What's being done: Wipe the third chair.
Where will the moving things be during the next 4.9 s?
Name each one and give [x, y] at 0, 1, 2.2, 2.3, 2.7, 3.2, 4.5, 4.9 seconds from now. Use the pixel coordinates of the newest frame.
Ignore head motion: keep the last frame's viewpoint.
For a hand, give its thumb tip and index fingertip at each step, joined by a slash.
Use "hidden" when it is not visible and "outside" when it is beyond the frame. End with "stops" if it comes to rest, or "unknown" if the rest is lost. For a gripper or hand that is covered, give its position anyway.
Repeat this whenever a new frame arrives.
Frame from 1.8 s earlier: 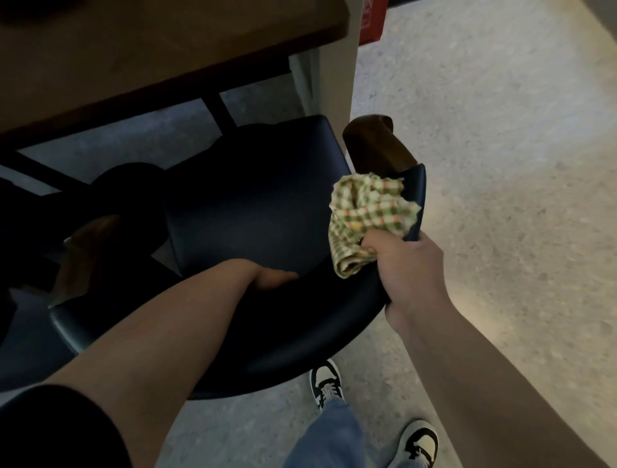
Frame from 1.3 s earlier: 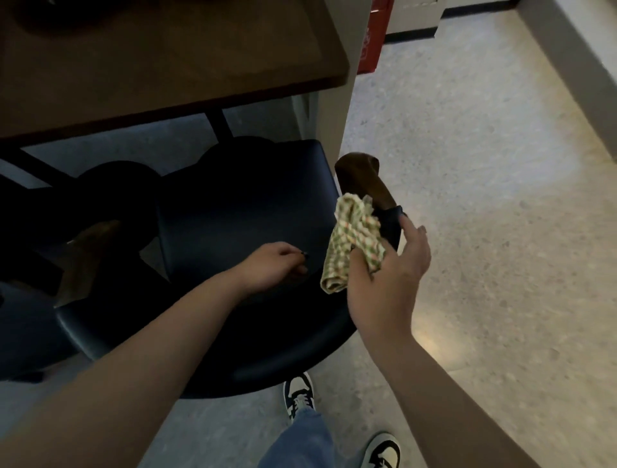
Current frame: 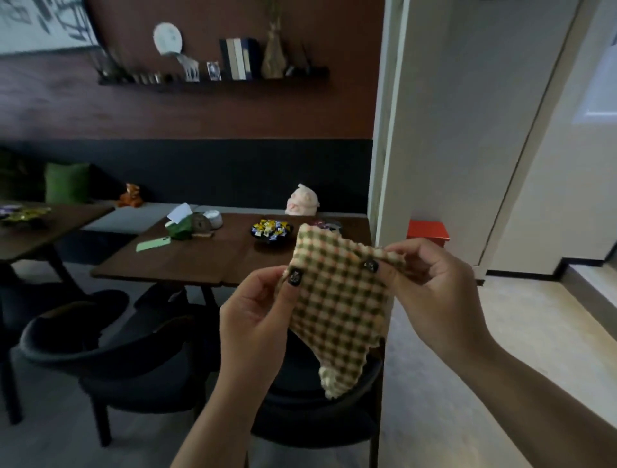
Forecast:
green and cream checkered cloth: [337, 301] [67, 311] [63, 211] [59, 204] [69, 212] [129, 294] [151, 341] [150, 337]
left hand: [296, 281]/[301, 275] [65, 267]/[72, 265] [55, 203]/[63, 201] [52, 200]/[54, 200] [73, 218]/[62, 215] [105, 314]/[112, 310] [146, 345]/[147, 357] [153, 324]/[153, 327]
right hand: [372, 268]/[375, 252] [91, 279]/[81, 287] [81, 206]/[68, 196] [81, 203]/[59, 195] [77, 208]/[76, 202] [125, 304]/[124, 300] [154, 333]/[176, 317] [165, 320]/[173, 316]

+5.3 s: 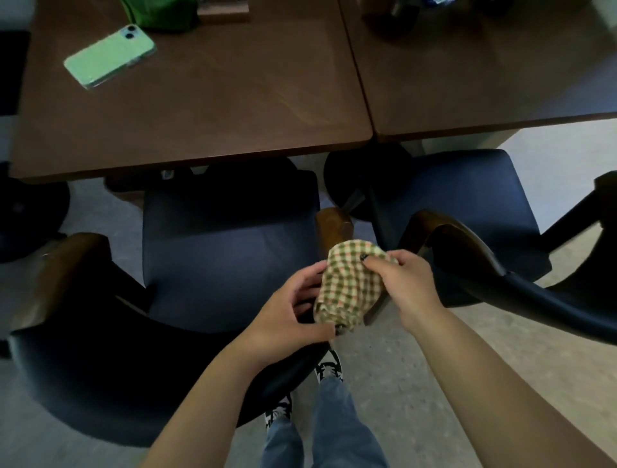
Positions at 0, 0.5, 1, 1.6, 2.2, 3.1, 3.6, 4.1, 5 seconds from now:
green and cream checkered cloth: [349, 284] [355, 282] [329, 298] [336, 252] [336, 248] [339, 207] [327, 220] [322, 205] [347, 247]
left hand: [336, 330]/[331, 267] [338, 322]/[320, 266] [282, 287]/[301, 272] [294, 254]/[307, 248] [306, 275]/[310, 271] [304, 282]/[307, 286] [297, 287]/[302, 294] [315, 264]/[320, 268] [326, 248]/[341, 262]
right hand: [363, 256]/[372, 254] [363, 241]/[375, 239] [345, 290]/[368, 288] [339, 254]/[356, 221] [333, 231]/[335, 228] [339, 208]/[336, 215] [315, 273]/[320, 268] [324, 204]/[322, 212] [342, 249]/[332, 262]

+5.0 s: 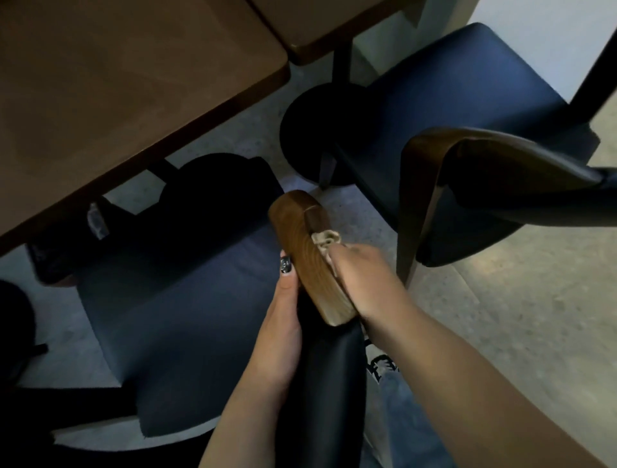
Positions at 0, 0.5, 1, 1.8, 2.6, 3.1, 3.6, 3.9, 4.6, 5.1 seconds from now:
green and cream checkered cloth: [327, 243] [293, 221] [334, 227] [308, 281] [310, 327] [304, 464] [305, 427] outside outside outside
left hand: [293, 264]/[330, 270] [292, 261]/[327, 271] [297, 260]/[341, 283] [278, 386]/[292, 374] outside outside outside outside outside outside
right hand: [321, 250]/[316, 276] [309, 232]/[283, 203] [334, 227]/[319, 222] [306, 298]/[277, 269] [298, 355]/[291, 330] outside/[270, 442] [281, 443]/[286, 391] outside outside outside

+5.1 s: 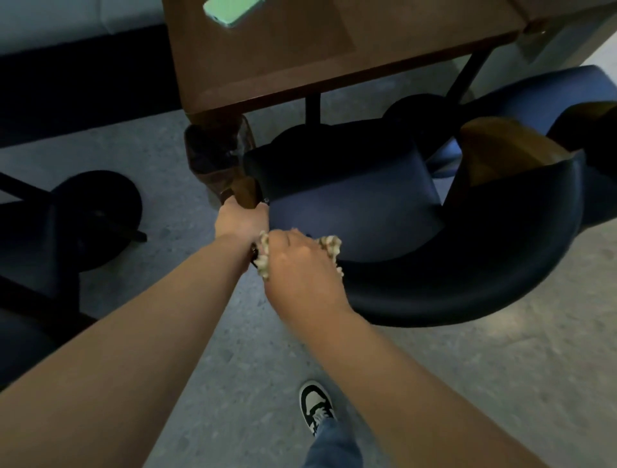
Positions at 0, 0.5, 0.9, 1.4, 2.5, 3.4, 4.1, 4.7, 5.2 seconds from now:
green and cream checkered cloth: [297, 251] [364, 280] [508, 270] [403, 228] [246, 196] [266, 197] [277, 222] [284, 235] [310, 240]
left hand: [257, 202]/[254, 205] [260, 200]/[262, 206] [280, 237]/[229, 222] [246, 232]/[221, 228] [228, 197]/[261, 214] [224, 203]/[249, 228] stops
right hand: [279, 254]/[273, 240] [367, 305]/[341, 285] [532, 276]/[481, 273] [390, 207]/[391, 216] [242, 191]/[238, 176] [266, 197]/[257, 211] [280, 216]/[285, 230] [290, 245]/[287, 250] [284, 223]/[280, 241]

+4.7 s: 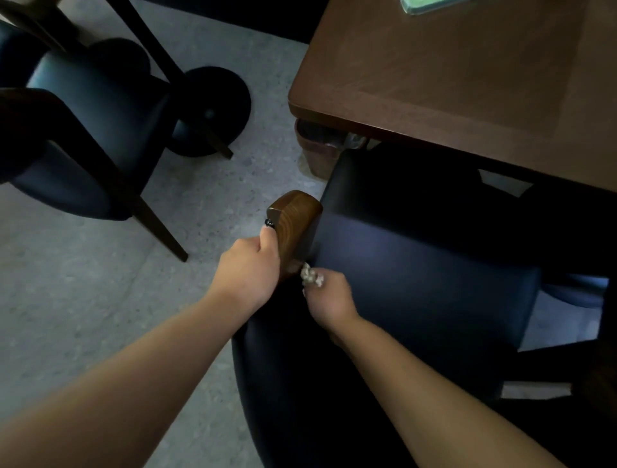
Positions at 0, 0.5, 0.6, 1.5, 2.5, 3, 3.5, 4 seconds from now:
green and cream checkered cloth: [310, 276] [300, 348] [293, 335] [309, 293] [312, 333] [319, 398] [317, 395] [329, 415]
left hand: [262, 221]/[271, 265] [262, 222]/[266, 266] [262, 224]/[266, 266] [259, 225]/[268, 261] [264, 219]/[264, 237] [262, 253]/[261, 246] [258, 279]/[257, 259] [259, 280]/[257, 261]
right hand: [310, 288]/[301, 295] [288, 307]/[271, 322] [287, 316]/[286, 320] [313, 283]/[311, 296] [315, 332]/[318, 337] [329, 390]/[330, 387] [328, 389]/[331, 386] [340, 404]/[353, 397]

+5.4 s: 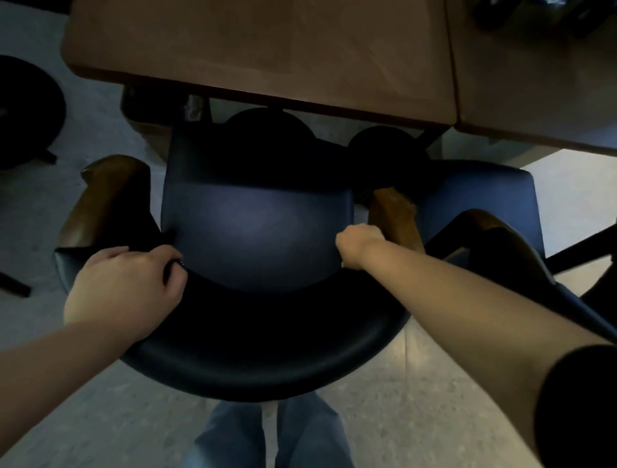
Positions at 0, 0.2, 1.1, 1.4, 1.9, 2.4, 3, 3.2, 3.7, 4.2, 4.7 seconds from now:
green and cream checkered cloth: hidden hidden hidden hidden hidden [316, 285] [214, 275] [221, 281] [250, 284] [321, 278] [354, 256]
left hand: [169, 264]/[169, 265] [174, 265]/[173, 264] [173, 264]/[172, 266] [171, 268]/[169, 269] [171, 257]/[170, 252] [177, 315]/[205, 288] [159, 314]/[190, 287] [158, 315]/[189, 287] [159, 313]/[185, 291] stops
right hand: [345, 257]/[346, 246] [338, 267]/[341, 250] [316, 281]/[327, 275] [323, 276]/[332, 269] [190, 265]/[195, 278] [314, 288]/[319, 289] [214, 278]/[216, 279] [225, 283]/[215, 281] [256, 282]/[244, 282] [320, 281]/[322, 281] [347, 254]/[355, 260]

